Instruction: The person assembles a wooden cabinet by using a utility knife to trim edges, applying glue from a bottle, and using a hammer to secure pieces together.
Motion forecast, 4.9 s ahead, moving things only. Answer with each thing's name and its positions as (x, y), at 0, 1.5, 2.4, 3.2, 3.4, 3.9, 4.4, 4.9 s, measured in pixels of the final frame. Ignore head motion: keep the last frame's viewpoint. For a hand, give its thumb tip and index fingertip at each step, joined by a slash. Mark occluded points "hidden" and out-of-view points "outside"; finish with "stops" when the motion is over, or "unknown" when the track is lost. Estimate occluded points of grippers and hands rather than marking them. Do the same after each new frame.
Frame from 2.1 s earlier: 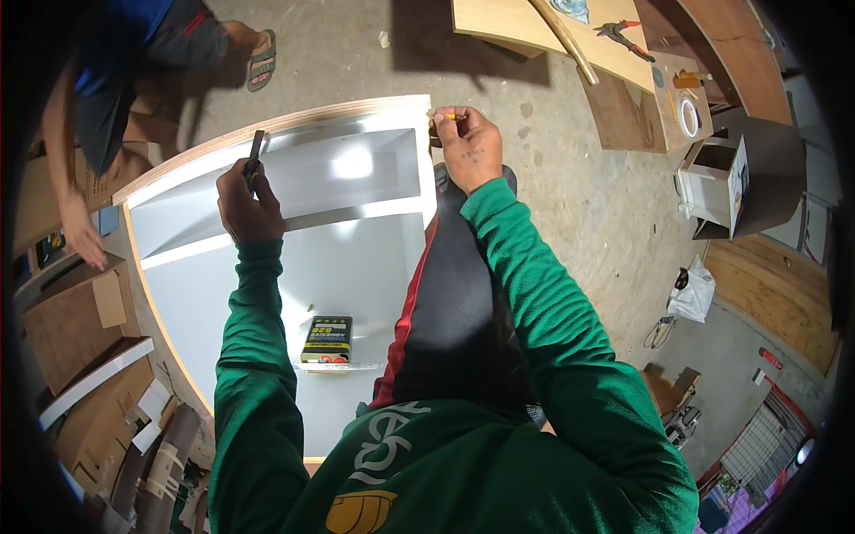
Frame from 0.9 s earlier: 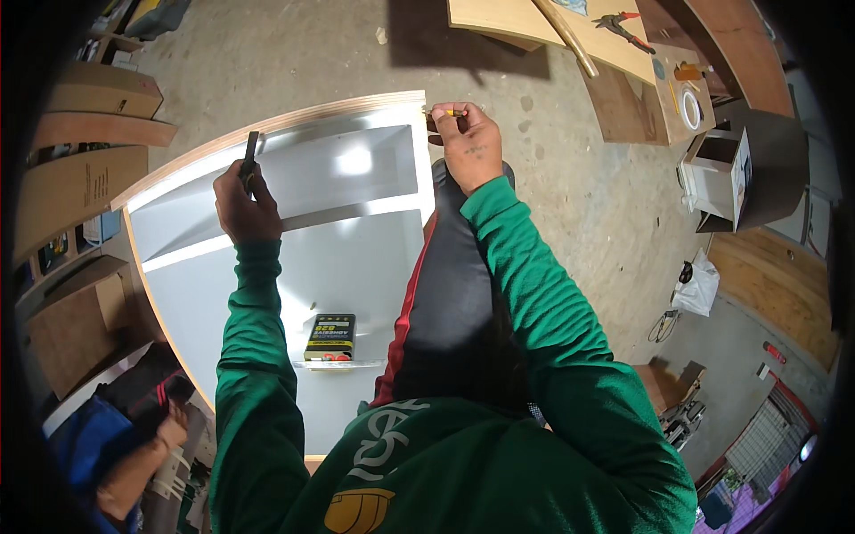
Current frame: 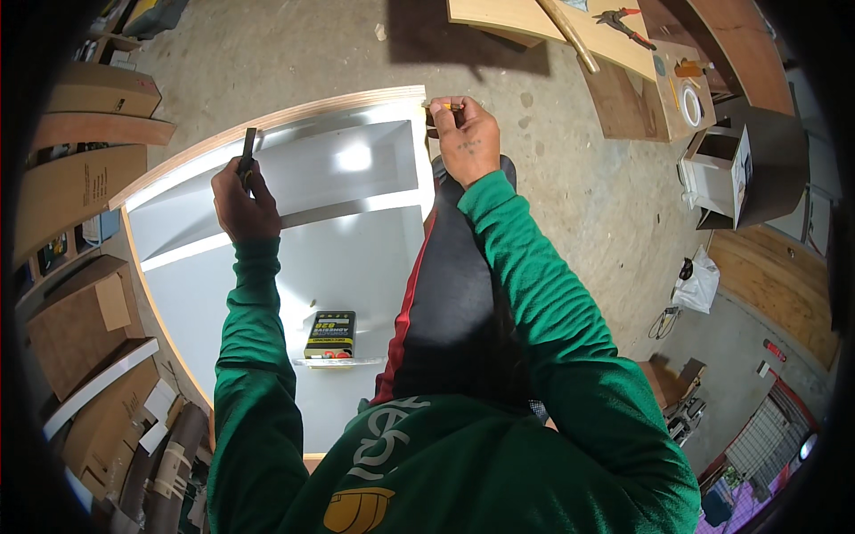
short yellow pencil: (448, 107) (433, 119) (436, 119) (434, 120) (446, 115) (441, 127) (429, 123) (477, 55)
right hand: (437, 108)/(433, 110) (429, 124)/(426, 118) (430, 124)/(425, 118) (428, 124)/(427, 118) (440, 116)/(436, 113) (432, 123)/(449, 119) (414, 137)/(435, 130) (422, 121)/(442, 109)

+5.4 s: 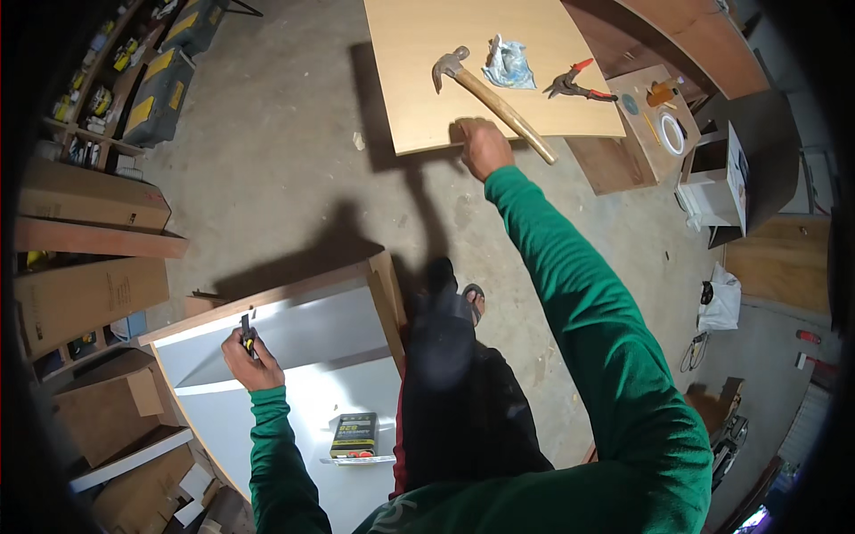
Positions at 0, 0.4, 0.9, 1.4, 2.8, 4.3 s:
black and yellow utility knife: (247, 334) (248, 341) (257, 328) (346, 345) (368, 305) (373, 301)
short yellow pencil: (454, 125) (469, 97) stops
claw hammer with wooden handle: (489, 97) (477, 92) (549, 88) (588, 348) (550, 340) (537, 334)
left hand: (253, 339)/(240, 330) (255, 342)/(242, 335) (259, 337)/(248, 324) (353, 362)/(348, 343) (371, 328)/(359, 313) (375, 329)/(364, 305)
right hand: (465, 141)/(459, 121) (500, 124)/(515, 117) (554, 143)/(552, 142) (550, 371)/(557, 369) (532, 373)/(538, 366) (524, 368)/(529, 361)

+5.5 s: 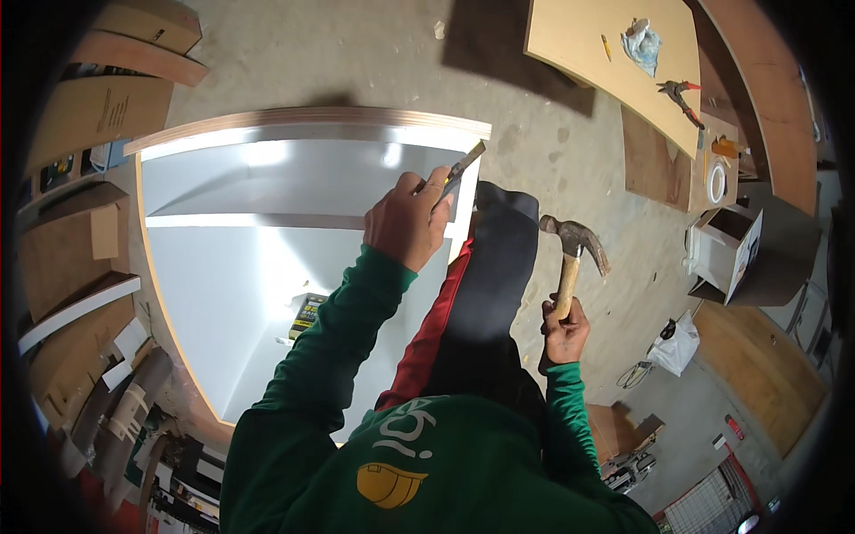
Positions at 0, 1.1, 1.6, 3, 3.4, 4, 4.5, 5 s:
black and yellow utility knife: (454, 174) (453, 173) (454, 172) (436, 174) (446, 175) (444, 176) (447, 175) (452, 178)
claw hammer with wooden handle: (569, 274) (565, 272) (565, 274) (547, 269) (559, 266) (558, 250) (565, 256) (572, 256)
left hand: (446, 203)/(446, 173) (441, 199)/(440, 171) (443, 201)/(443, 174) (437, 187)/(431, 166) (445, 193)/(439, 170) (443, 191)/(435, 172) (445, 193)/(436, 173) (448, 199)/(439, 178)
right hand: (547, 304)/(551, 301) (544, 306)/(548, 301) (544, 305)/(548, 301) (547, 295)/(554, 288) (551, 292)/(556, 288) (547, 276)/(554, 274) (551, 280)/(556, 287) (560, 285)/(557, 280)

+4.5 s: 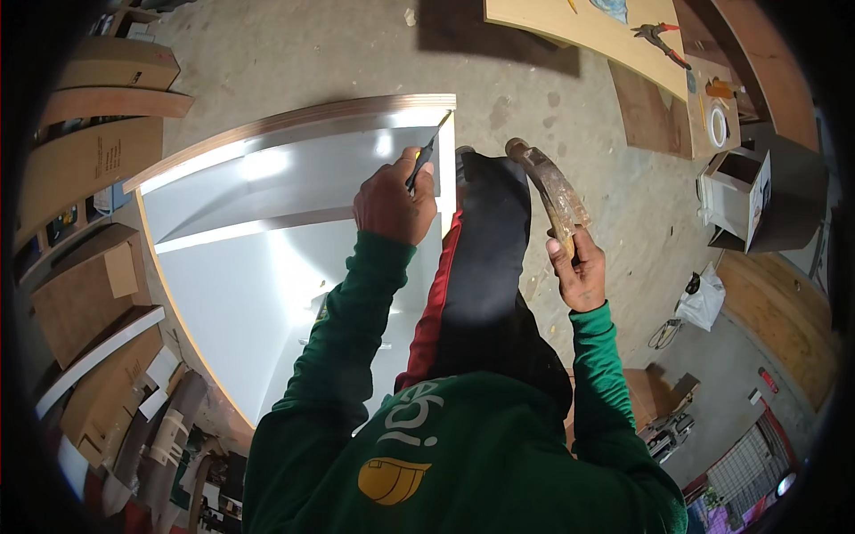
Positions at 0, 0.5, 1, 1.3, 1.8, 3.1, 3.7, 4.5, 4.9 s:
black and yellow utility knife: (426, 152) (431, 154) (432, 152) (429, 154) (429, 156) (423, 161) (411, 162) (420, 131) (419, 132)
claw hammer with wooden handle: (561, 214) (568, 214) (560, 212) (558, 212) (544, 202) (535, 204) (541, 222) (571, 267) (572, 274)
left hand: (426, 169)/(416, 152) (431, 175)/(419, 156) (427, 176)/(419, 155) (425, 177)/(418, 156) (422, 181)/(418, 157) (421, 177)/(418, 153) (414, 172)/(412, 156) (421, 151)/(406, 129) (420, 148)/(403, 127)
right hand: (550, 241)/(558, 247) (560, 244)/(559, 240) (551, 242)/(551, 238) (550, 241)/(550, 239) (542, 236)/(543, 225) (541, 234)/(546, 234) (549, 253)/(551, 254) (570, 290)/(566, 303) (570, 297)/(564, 303)

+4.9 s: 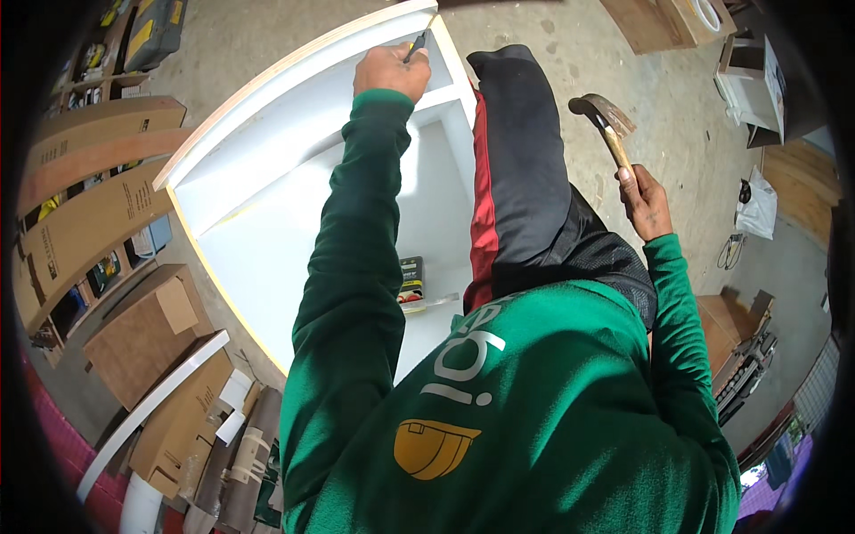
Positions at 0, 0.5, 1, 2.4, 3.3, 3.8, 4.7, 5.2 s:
black and yellow utility knife: (418, 44) (418, 46) (423, 47) (429, 55) stops
claw hammer with wooden handle: (616, 147) (617, 146) (618, 143) (515, 38) (507, 28) (512, 23) (508, 29) (504, 30)
left hand: (422, 53)/(404, 48) (423, 58)/(406, 51) (429, 58)/(410, 52) (431, 67)/(417, 60) stops
right hand: (622, 169)/(620, 183) (622, 167)/(625, 189) (625, 166)/(626, 186) (535, 57)/(549, 66) (532, 49)/(551, 61) (534, 41)/(554, 64) (529, 45)/(552, 67) (526, 48)/(553, 65)

